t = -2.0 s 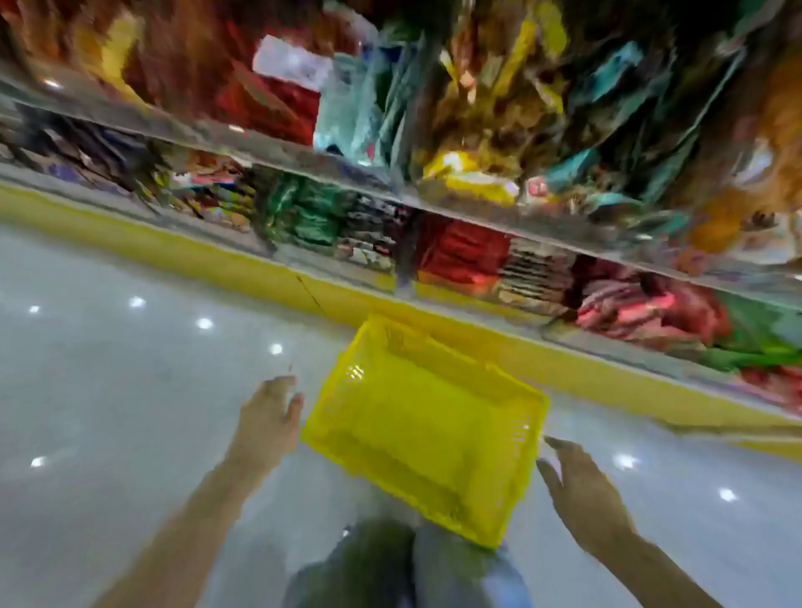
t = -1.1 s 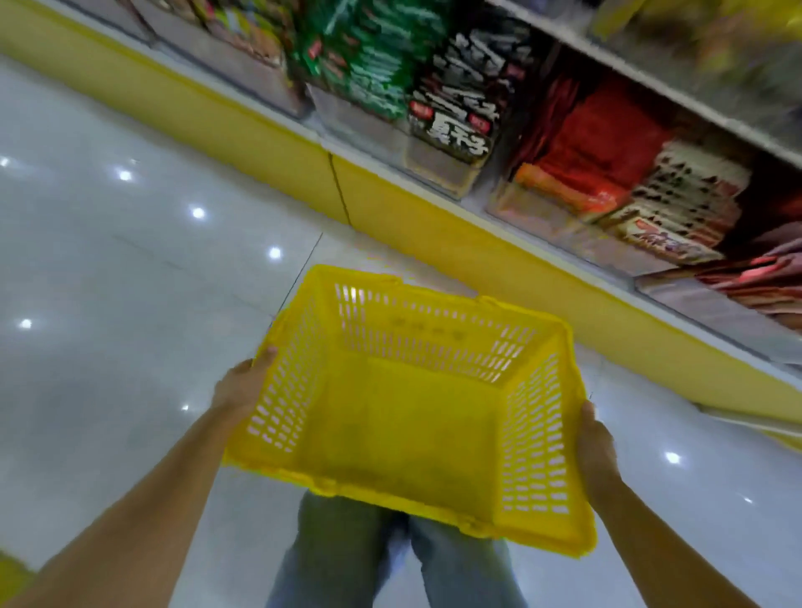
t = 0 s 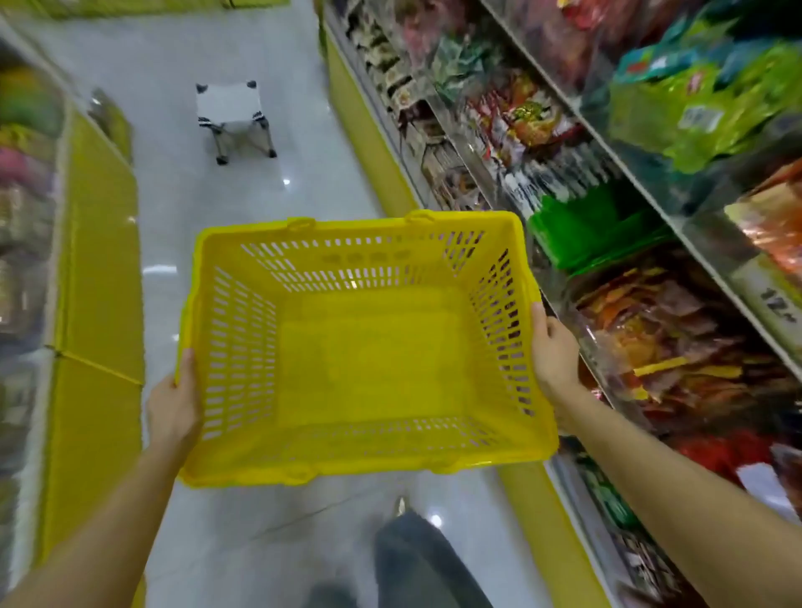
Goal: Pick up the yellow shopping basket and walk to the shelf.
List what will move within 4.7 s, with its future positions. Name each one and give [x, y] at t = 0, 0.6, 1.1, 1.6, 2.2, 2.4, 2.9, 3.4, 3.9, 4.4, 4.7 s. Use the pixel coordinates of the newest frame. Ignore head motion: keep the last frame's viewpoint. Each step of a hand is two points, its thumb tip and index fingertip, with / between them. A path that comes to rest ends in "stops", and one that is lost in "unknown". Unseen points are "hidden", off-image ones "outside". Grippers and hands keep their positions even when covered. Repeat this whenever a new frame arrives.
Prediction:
yellow plastic shopping basket: [368, 349] [276, 196] [237, 95] [192, 20] outside outside outside outside outside [285, 45] [293, 76]
left hand: [186, 350]/[199, 381] [120, 199]/[145, 231] [100, 88]/[123, 123] [77, 11]/[84, 17] outside outside outside outside outside outside/[260, 2] [274, 25]/[268, 36]
right hand: [537, 304]/[533, 343] [399, 128]/[404, 154] [333, 24]/[343, 63] outside outside outside outside outside outside/[306, 12] [303, 40]/[301, 57] [309, 73]/[306, 86]

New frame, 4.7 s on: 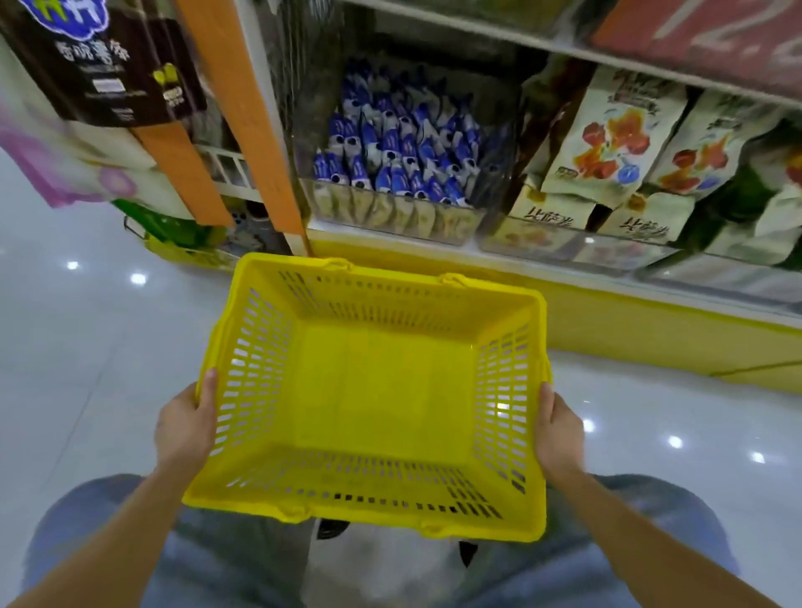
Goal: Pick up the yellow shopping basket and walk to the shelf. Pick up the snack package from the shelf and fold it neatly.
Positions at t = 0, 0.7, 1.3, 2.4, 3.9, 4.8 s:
blue and white cookie packet: hidden hidden hidden [313, 131] [366, 303] [366, 306]
left hand: [207, 370]/[215, 405] [242, 389]/[248, 412] [274, 307]/[270, 289] [300, 221]/[310, 206] [335, 296]/[344, 293] [340, 293]/[356, 311]
right hand: [548, 384]/[533, 404] [503, 384]/[497, 404] [452, 327]/[458, 299] [331, 98]/[327, 106] [378, 315]/[382, 300] [376, 298]/[374, 300]

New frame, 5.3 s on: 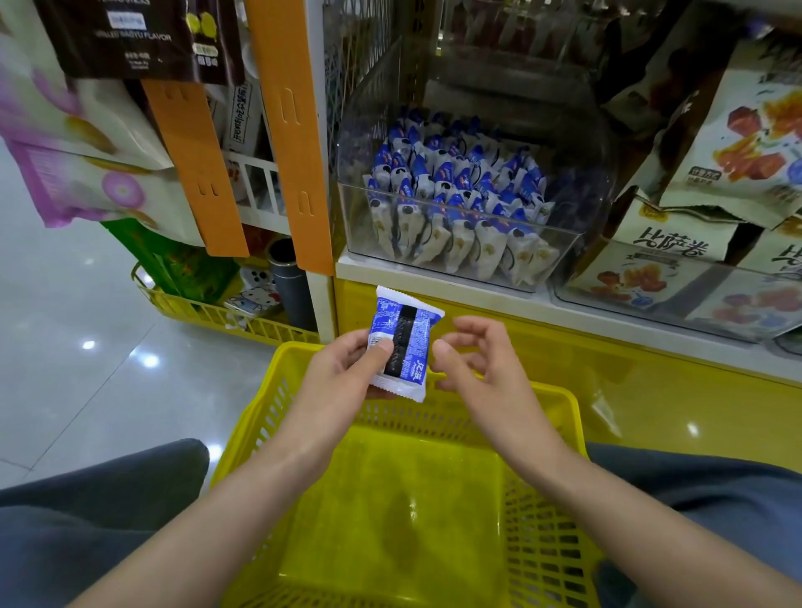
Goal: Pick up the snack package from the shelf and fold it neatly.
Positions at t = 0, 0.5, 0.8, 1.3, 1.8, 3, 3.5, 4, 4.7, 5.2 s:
blue and white cookie packet: [402, 342] [419, 351] [420, 368] [414, 380] [416, 361] [316, 257] [289, 266] [319, 232] [371, 232] [379, 172]
blue and white cookie packet: hidden hidden hidden hidden hidden hidden [381, 176] [397, 248] [346, 308] [326, 280]
left hand: [389, 337]/[405, 332] [408, 362]/[411, 335] [400, 360]/[400, 342] [399, 356]/[394, 351] [394, 362]/[408, 338] [327, 257]/[328, 240] [298, 261]/[296, 242] [307, 239]/[334, 228] [354, 256]/[369, 261] [305, 250]/[313, 247]
right hand: [432, 341]/[438, 317] [417, 355]/[402, 349] [401, 377]/[410, 360] [394, 399]/[415, 377] [407, 360]/[413, 343] [358, 169]/[368, 165] [389, 165]/[384, 158] [412, 200]/[403, 183] [373, 210]/[378, 234] [375, 174]/[395, 170]

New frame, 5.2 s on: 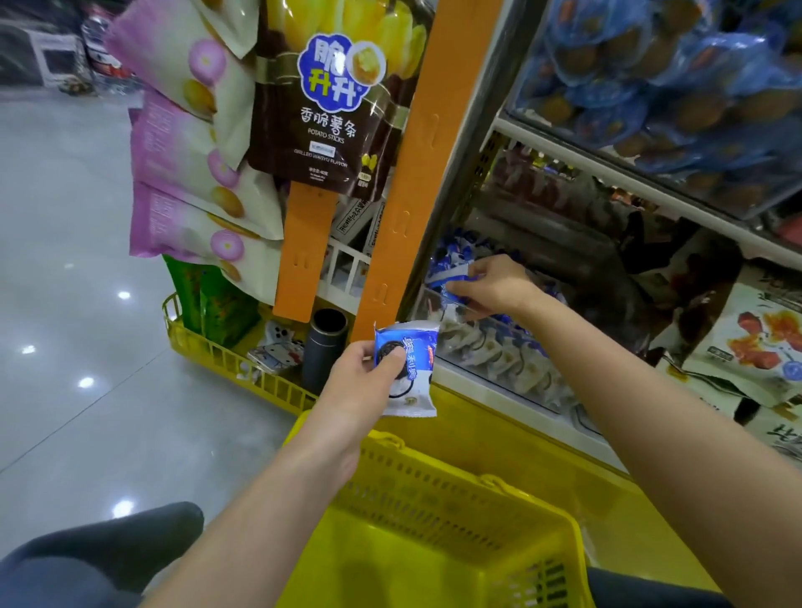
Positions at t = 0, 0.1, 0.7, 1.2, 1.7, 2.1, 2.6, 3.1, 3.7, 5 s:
blue and white cookie packet: [451, 283] [446, 303] hidden hidden hidden hidden hidden hidden hidden hidden
blue and white cookie packet: [406, 370] [407, 367] [416, 373] [457, 452] [447, 484] [462, 430] [457, 498] [475, 422] [472, 433] [472, 459]
left hand: [398, 342]/[397, 338] [398, 339]/[397, 334] [409, 346]/[403, 341] [458, 427]/[459, 408] [457, 430]/[459, 438] [444, 420]/[445, 417] [464, 447]/[469, 469] [447, 406]/[465, 431] [468, 425]/[478, 413] [467, 439]/[454, 428]
right hand: [446, 283]/[466, 285] [438, 289]/[461, 292] [462, 255]/[456, 251] [469, 414]/[468, 418] [459, 449]/[465, 455] [477, 448]/[483, 451] [463, 454]/[464, 462] [502, 423]/[504, 424] [482, 435]/[461, 430] [453, 461]/[476, 459]

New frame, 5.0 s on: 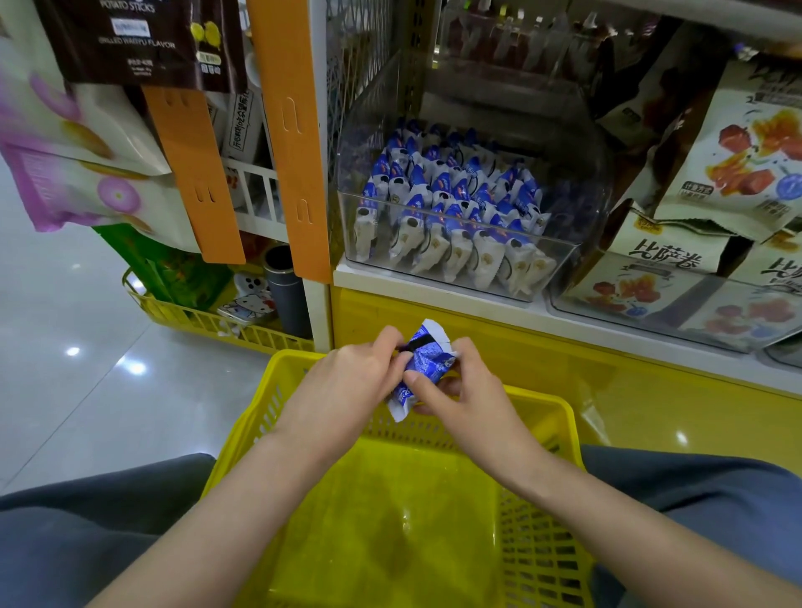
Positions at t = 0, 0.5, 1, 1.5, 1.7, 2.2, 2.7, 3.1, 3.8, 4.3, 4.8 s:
blue and white cookie packet: [422, 366] [411, 376] [428, 346] [403, 334] [409, 321] [344, 265] [335, 241] [326, 223] [384, 254] [415, 153] [390, 215]
blue and white cookie packet: hidden hidden hidden hidden hidden hidden [409, 211] [407, 169] [360, 316] [331, 282] [315, 264]
left hand: [411, 347]/[403, 339] [408, 342]/[395, 342] [412, 328]/[422, 340] [373, 297]/[385, 309] [409, 324]/[409, 316] [334, 262]/[335, 253] [323, 233]/[321, 227] [313, 219]/[313, 212] [357, 261]/[377, 248] [318, 255]/[334, 251] [300, 238]/[311, 236]
right hand: [399, 372]/[429, 365] [390, 392]/[417, 376] [395, 379]/[429, 324] [418, 337]/[405, 332] [419, 333]/[408, 327] [433, 219]/[426, 198] [405, 198]/[416, 196] [426, 136]/[419, 129] [403, 230]/[388, 237] [425, 129]/[420, 150] [378, 188]/[397, 196]

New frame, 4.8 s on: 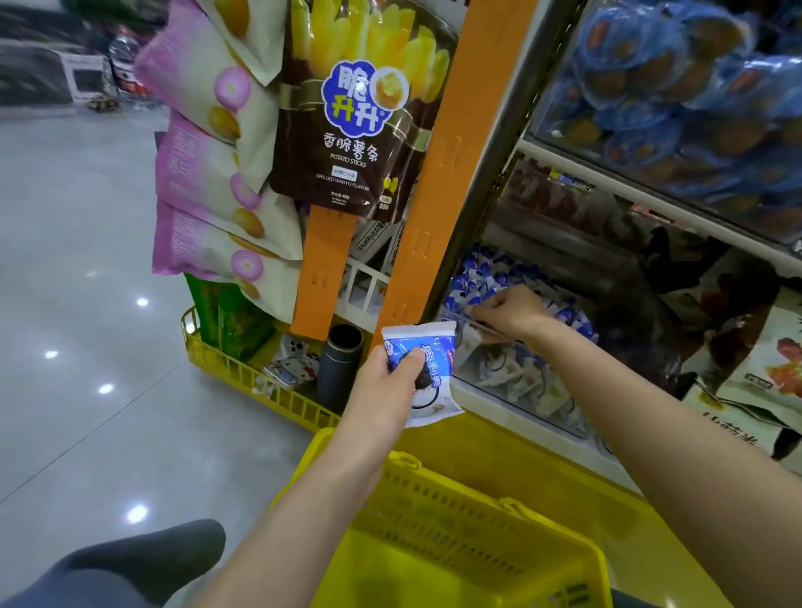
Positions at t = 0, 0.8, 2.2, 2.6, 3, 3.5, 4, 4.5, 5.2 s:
blue and white cookie packet: [422, 372] [475, 458] [501, 508] [499, 508] [491, 446] [500, 444] [504, 452] [481, 469] [498, 467]
left hand: [417, 348]/[422, 346] [480, 431]/[478, 416] [495, 452]/[498, 462] [496, 442]/[492, 467] [466, 410]/[492, 439] [492, 444]/[494, 410] [496, 460]/[499, 417] [472, 447]/[461, 437] [483, 431]/[496, 452]
right hand: [464, 306]/[482, 318] [494, 425]/[496, 430] [492, 455]/[491, 456] [501, 458]/[501, 459] [511, 462]/[505, 456] [513, 438]/[499, 423] [501, 446]/[499, 436] [475, 468]/[494, 461] [476, 456]/[501, 421]

